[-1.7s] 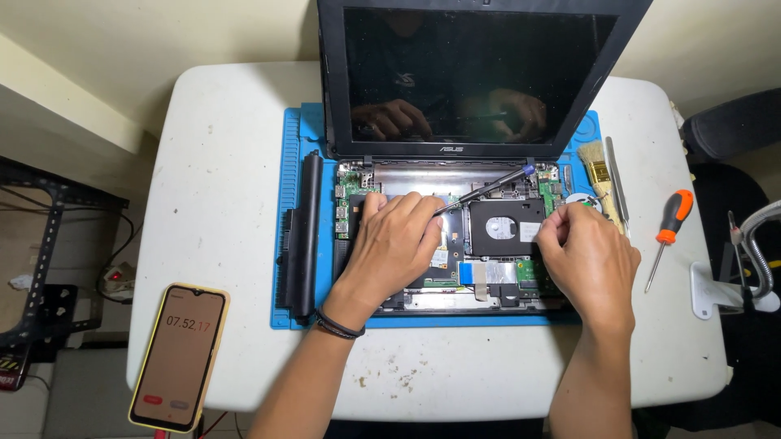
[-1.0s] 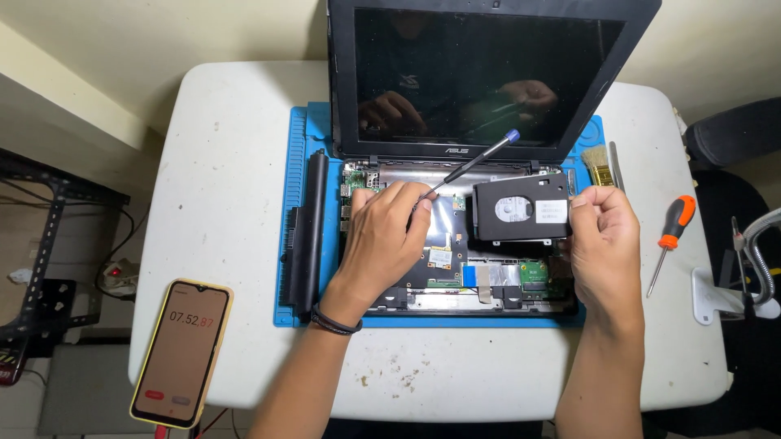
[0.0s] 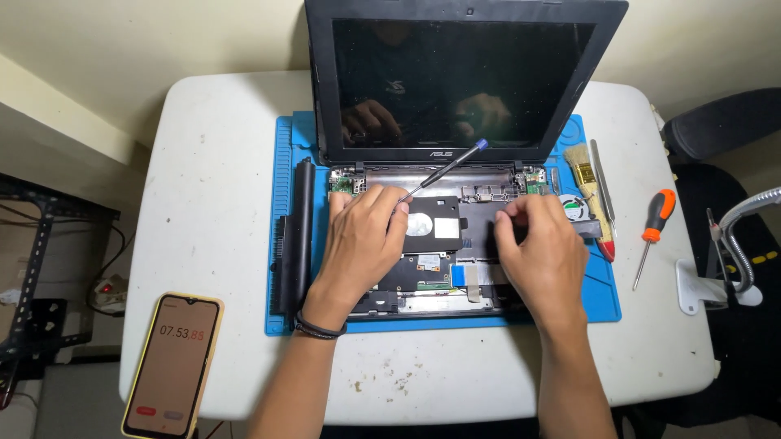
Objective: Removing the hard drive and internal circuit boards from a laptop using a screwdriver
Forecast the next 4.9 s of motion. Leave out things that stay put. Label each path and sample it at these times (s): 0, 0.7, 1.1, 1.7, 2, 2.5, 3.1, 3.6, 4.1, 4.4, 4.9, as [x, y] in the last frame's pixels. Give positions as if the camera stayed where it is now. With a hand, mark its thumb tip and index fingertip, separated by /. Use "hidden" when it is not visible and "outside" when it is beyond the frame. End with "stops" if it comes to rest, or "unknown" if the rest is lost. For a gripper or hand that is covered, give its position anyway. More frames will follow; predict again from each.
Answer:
black precision screwdriver with blue cap: [443, 171] [483, 187] [468, 174] [472, 183] [497, 205] [505, 216] [469, 157] [407, 140] [380, 131] [362, 126] [364, 122]
green circuit board with ribbon cable: [537, 190] [537, 190] [537, 190] [541, 211] [540, 208] [506, 267] [474, 258] [431, 175] [396, 164] [382, 167] [382, 171]
left hand: [403, 204]/[409, 204] [432, 219]/[441, 212] [417, 210]/[425, 208] [422, 214]/[428, 213] [458, 240]/[453, 233] [464, 247]/[459, 245] [439, 213]/[439, 221] [404, 196]/[402, 190] [369, 185]/[377, 185] [350, 177]/[360, 194] [348, 175]/[360, 193]
right hand: [501, 216]/[510, 217] [510, 222]/[512, 219] [477, 288]/[475, 271] [504, 268]/[499, 270] [500, 263]/[501, 268] [523, 225]/[515, 219] [496, 254]/[499, 252] [461, 182]/[460, 180] [426, 176]/[425, 171] [417, 179]/[415, 176] [412, 181]/[410, 177]

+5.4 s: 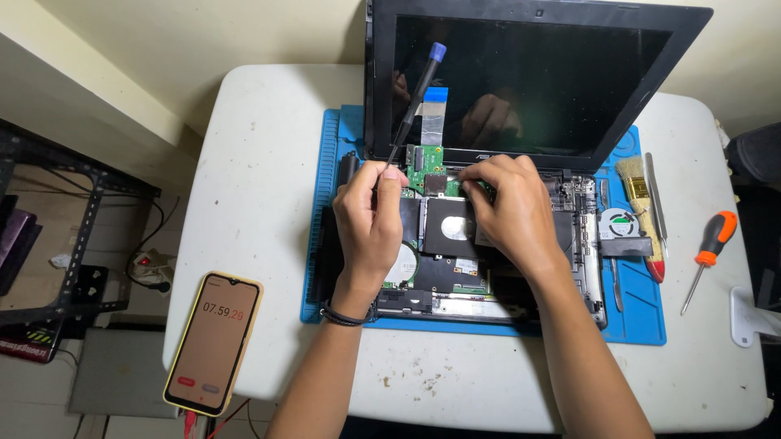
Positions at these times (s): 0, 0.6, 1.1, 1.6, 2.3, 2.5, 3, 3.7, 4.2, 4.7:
black precision screwdriver with blue cap: [414, 107] [420, 113] [425, 114] [502, 172] [594, 183] [587, 183] [581, 184] [492, 196] [509, 189] [484, 176]
left hand: [389, 166]/[405, 187] [395, 170]/[411, 190] [399, 172]/[413, 190] [448, 204]/[454, 214] [464, 262]/[479, 207] [460, 255]/[480, 205] [460, 259]/[476, 209] [389, 203]/[416, 202] [433, 223]/[442, 203] [423, 200]/[426, 205]
right hand: [468, 187]/[462, 179] [488, 179]/[484, 180] [503, 180]/[491, 175] [511, 192]/[500, 174] [631, 154]/[619, 153] [618, 155]/[609, 154] [616, 154]/[609, 153] [520, 184]/[533, 175] [538, 175]/[551, 169] [485, 235]/[488, 189]

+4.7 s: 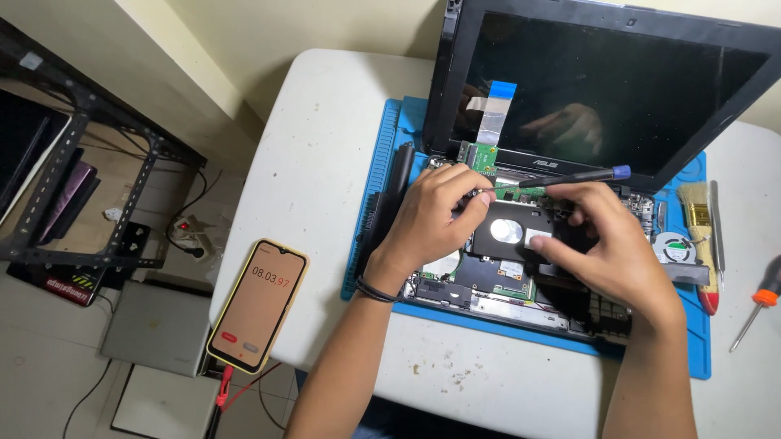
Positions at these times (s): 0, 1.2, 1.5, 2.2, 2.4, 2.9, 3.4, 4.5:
hard drive in black caddy: [512, 233] [524, 231] [540, 235] [599, 249] [596, 248] [598, 248] stops
left hand: [485, 197]/[486, 202] [497, 195]/[505, 200] [497, 195]/[505, 199] [495, 199]/[498, 203] [494, 198]/[498, 202] [491, 197]/[497, 199] [481, 188]/[490, 192] [487, 194]/[498, 195]
right hand: [538, 241]/[547, 196] [510, 262]/[525, 198] [550, 232]/[539, 216] [619, 232]/[606, 228] [613, 233]/[603, 224] [621, 236]/[617, 229] [511, 284]/[522, 262] [514, 277]/[513, 269]

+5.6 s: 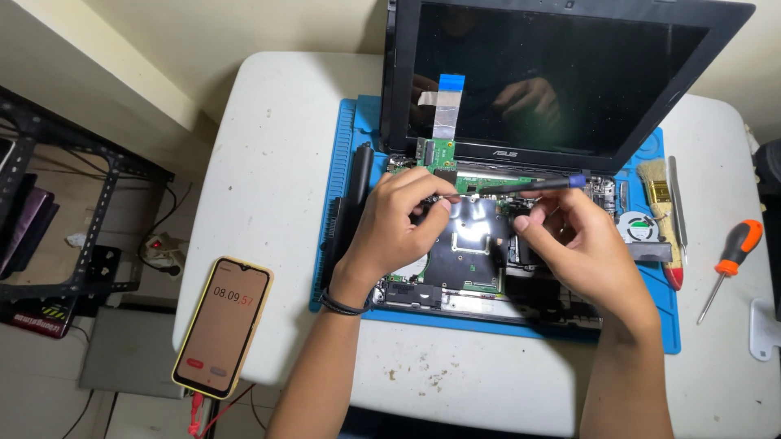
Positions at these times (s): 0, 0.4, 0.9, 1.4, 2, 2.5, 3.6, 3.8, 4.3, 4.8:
hard drive in black caddy: [543, 238] [543, 238] [543, 238] [561, 236] [561, 236] [561, 238] [557, 239] stops
black precision screwdriver with blue cap: [512, 189] [578, 204] [644, 223] [629, 230] [625, 233] [626, 232] [586, 212] [564, 187] [567, 201] [581, 239]
small wireless card with white label: [531, 244] [550, 236] stops
left hand: [444, 203]/[454, 206] [456, 223]/[471, 202] [500, 255]/[511, 241] [502, 257]/[516, 245] [502, 265]/[511, 251] [499, 264]/[510, 254] [506, 233]/[518, 233] [488, 218]/[502, 219] [491, 226]/[503, 223] [502, 249]/[519, 243]
right hand: [522, 218]/[524, 202] [610, 177]/[587, 194] [651, 175]/[628, 189] [652, 178]/[618, 202] [649, 179]/[622, 203] [651, 180]/[621, 205] [569, 236]/[563, 198] [564, 259]/[563, 213] [560, 260]/[562, 216] [611, 249]/[606, 221]

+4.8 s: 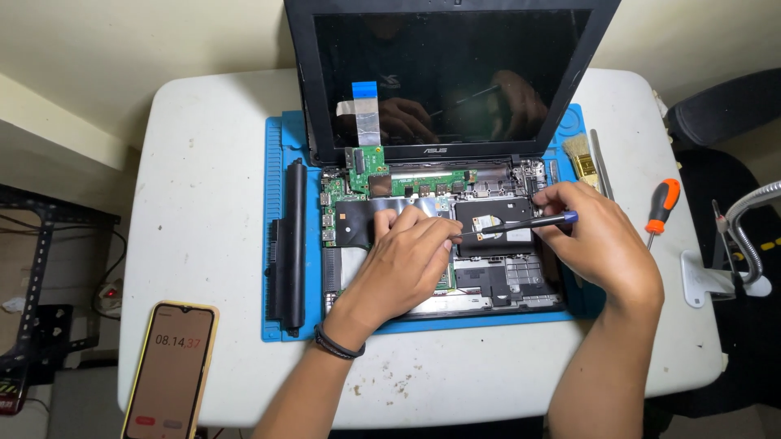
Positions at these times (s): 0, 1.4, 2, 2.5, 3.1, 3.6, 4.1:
hard drive in black caddy: [494, 227] [498, 227] [497, 219] [511, 248] [331, 264] [290, 252] [297, 248]
black precision screwdriver with blue cap: [512, 226] [513, 226] [509, 222] [469, 174] [472, 200] [474, 222] [471, 222]
small wireless card with white label: [486, 226] [488, 229] [486, 222] [503, 254] [317, 276] [281, 263] [294, 253]
left hand: [442, 247]/[457, 238] [441, 247]/[455, 242] [438, 245]/[453, 241] [402, 218]/[416, 211] [365, 205]/[393, 214] [374, 226]/[386, 228] [416, 230]/[409, 237]
right hand: [547, 229]/[540, 202] [543, 220]/[540, 220] [534, 210]/[539, 193] [540, 223]/[536, 207] [351, 225]/[343, 208] [284, 214]/[276, 204] [294, 210]/[279, 203]

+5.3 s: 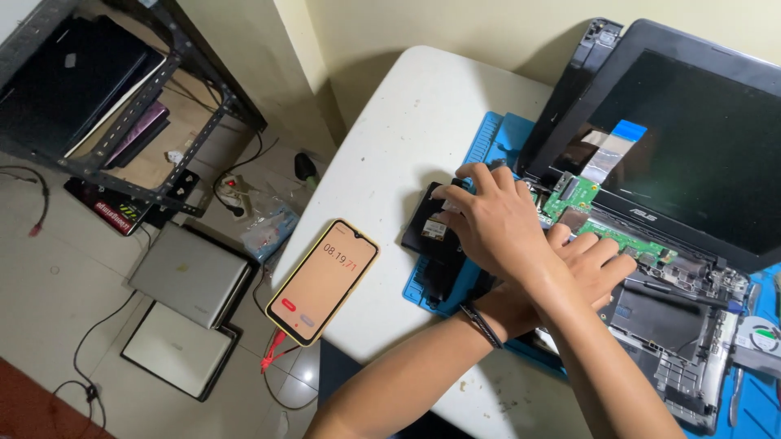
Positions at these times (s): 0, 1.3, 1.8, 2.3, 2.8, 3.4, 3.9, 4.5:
black precision screwdriver with blue cap: [686, 293] [694, 259] [722, 265] [722, 261] [756, 276] [734, 276] [680, 278] [644, 289]
green circuit board with ribbon cable: [578, 210] [578, 210] [578, 210] [578, 210] [578, 210] [581, 210] [579, 217] [612, 235]
left hand: [602, 275]/[609, 274] [601, 251]/[613, 248] [621, 262]/[635, 235] [619, 251]/[626, 241] [585, 218]/[602, 205] [575, 216]/[580, 176] [569, 212]/[581, 177] [598, 226]/[624, 230]
right hand: [448, 215]/[444, 198] outside [773, 269]/[762, 260] [779, 273]/[768, 257] outside outside [734, 286]/[749, 273] [698, 288]/[690, 294]

